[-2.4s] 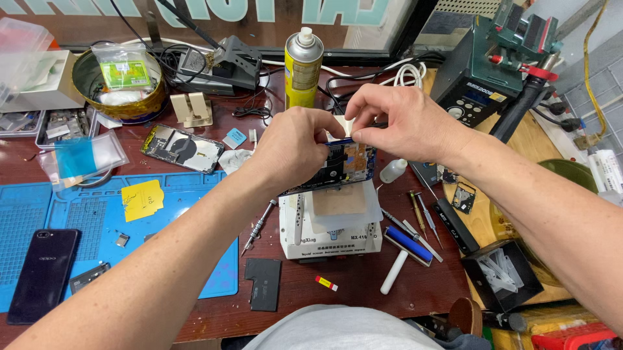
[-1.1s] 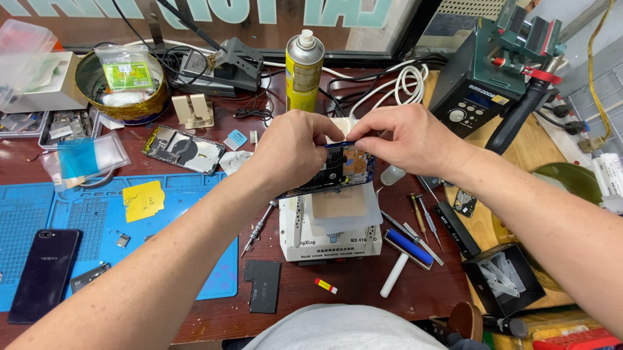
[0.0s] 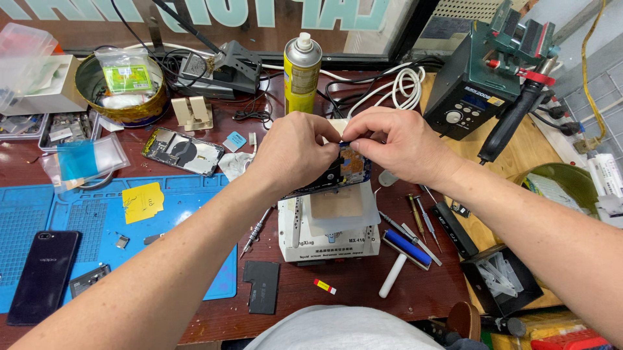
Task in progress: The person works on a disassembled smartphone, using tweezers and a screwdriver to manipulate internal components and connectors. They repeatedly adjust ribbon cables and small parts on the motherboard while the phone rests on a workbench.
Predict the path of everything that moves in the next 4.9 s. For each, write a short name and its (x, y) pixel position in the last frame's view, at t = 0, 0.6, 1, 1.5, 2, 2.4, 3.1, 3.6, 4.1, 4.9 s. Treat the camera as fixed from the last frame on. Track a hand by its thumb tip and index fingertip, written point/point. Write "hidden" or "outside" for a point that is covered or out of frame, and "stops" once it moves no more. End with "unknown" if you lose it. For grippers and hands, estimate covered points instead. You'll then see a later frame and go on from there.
right hand: (354, 144)/(347, 139) (360, 148)/(354, 139) (357, 142)/(352, 134) (353, 138)/(352, 141) (353, 140)/(351, 140) (360, 144)/(353, 136) (362, 151)/(351, 141) (362, 147)/(354, 140) (360, 147)/(354, 141) (355, 145)/(355, 148)

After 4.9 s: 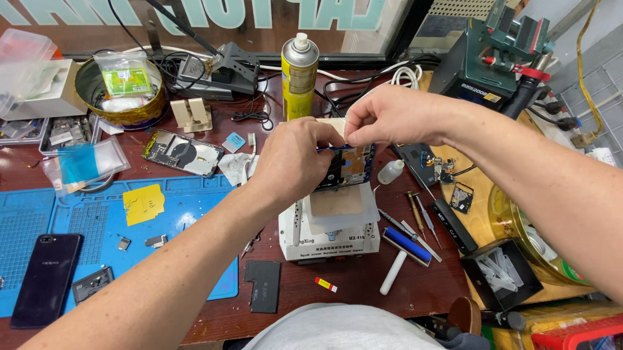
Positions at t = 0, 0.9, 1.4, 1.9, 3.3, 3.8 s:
opened blue smartphone frame: (336, 168) (338, 172) (318, 172) stops
left hand: (329, 154)/(337, 143) (337, 145)/(335, 143) (318, 137)/(328, 139) (307, 162)/(326, 148) (313, 159)/(327, 146) (314, 160)/(328, 145)
right hand: (352, 144)/(353, 147) (356, 146)/(349, 146) (344, 137)/(339, 137) (343, 139)/(341, 136) (405, 170)/(404, 160) (430, 234)/(431, 236)

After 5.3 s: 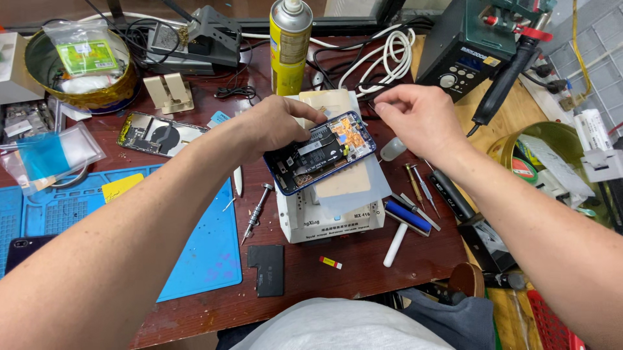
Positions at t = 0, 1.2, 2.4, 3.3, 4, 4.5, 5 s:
opened blue smartphone frame: (320, 153) (318, 153) (314, 157) (305, 159) (310, 159) (321, 151) (322, 153)
metal tweezers: hidden (426, 141) (332, 125) (321, 127) (325, 122) (359, 102) (349, 104)
right hand: (378, 107)/(379, 101) (404, 109)/(398, 113) (330, 132)/(331, 131) (321, 132)/(323, 123) (329, 131)/(327, 124) (343, 117)/(344, 101) (340, 120)/(332, 115)

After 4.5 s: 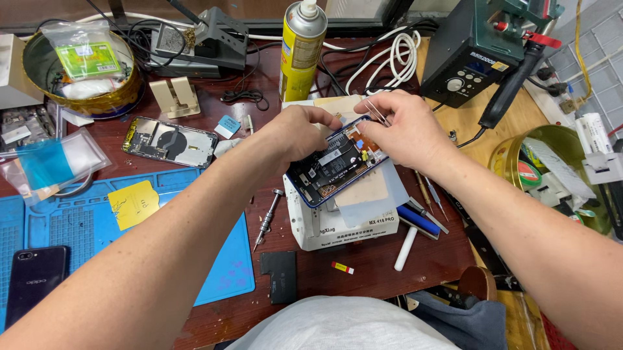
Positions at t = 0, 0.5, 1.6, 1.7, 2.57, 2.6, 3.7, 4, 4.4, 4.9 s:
metal tweezers: (378, 113) (366, 114) stops
left hand: (329, 145)/(343, 131) (329, 148)/(344, 134) (333, 136)/(331, 136) (335, 135)/(330, 135) (331, 140)/(340, 137) stops
right hand: (362, 128)/(362, 112) (357, 131)/(349, 125) (356, 131)/(346, 127) (355, 132)/(346, 129) (358, 133)/(348, 126) stops

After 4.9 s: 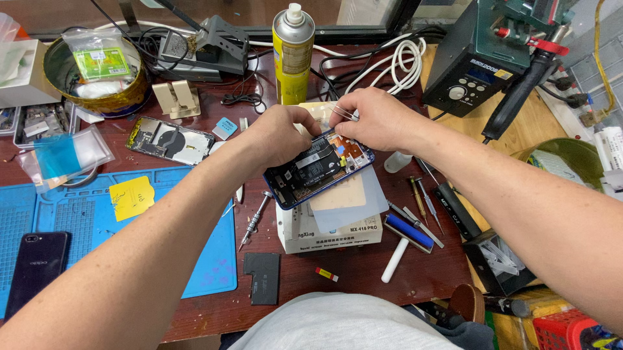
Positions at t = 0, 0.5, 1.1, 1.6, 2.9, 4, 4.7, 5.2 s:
metal tweezers: (347, 114) (346, 114) (345, 114) (351, 117) (345, 127) (332, 140) (333, 139) (335, 132)
right hand: (339, 132)/(334, 125) (340, 132)/(336, 126) (340, 135)/(336, 128) (342, 133)/(333, 125) (351, 130)/(349, 119) (341, 143)/(337, 138) stops

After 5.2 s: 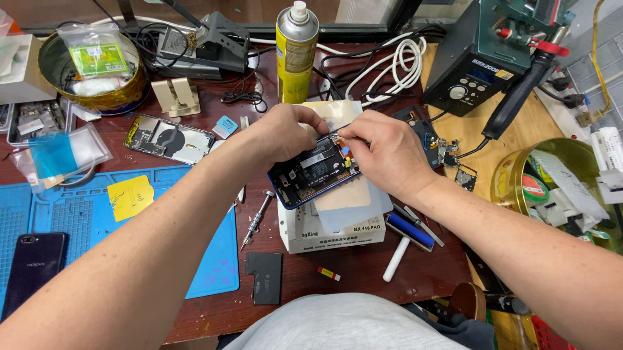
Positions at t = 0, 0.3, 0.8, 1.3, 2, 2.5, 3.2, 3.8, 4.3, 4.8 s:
opened blue smartphone frame: (319, 167) (319, 170) (318, 170) (319, 169) (319, 169) (321, 168) (335, 151) (344, 141) stops
metal tweezers: (340, 131) (337, 136) (338, 133) (341, 131) (347, 131) (370, 123) (404, 143) (387, 103) (383, 104) (378, 104)
left hand: (315, 144)/(326, 140) (315, 147)/(327, 141) (315, 146)/(326, 141) (315, 146)/(326, 141) (315, 146)/(326, 142) (314, 145)/(327, 142) (317, 142)/(325, 128) (323, 140)/(330, 127) (323, 141)/(331, 128) (321, 141)/(337, 127)
right hand: (347, 142)/(343, 138) (348, 140)/(344, 137) (352, 141)/(348, 138) (351, 140)/(348, 137) (358, 139)/(354, 136) (371, 132)/(368, 123) (385, 113)/(381, 124) (362, 115)/(377, 131) (356, 118)/(380, 132) (363, 109)/(381, 132)

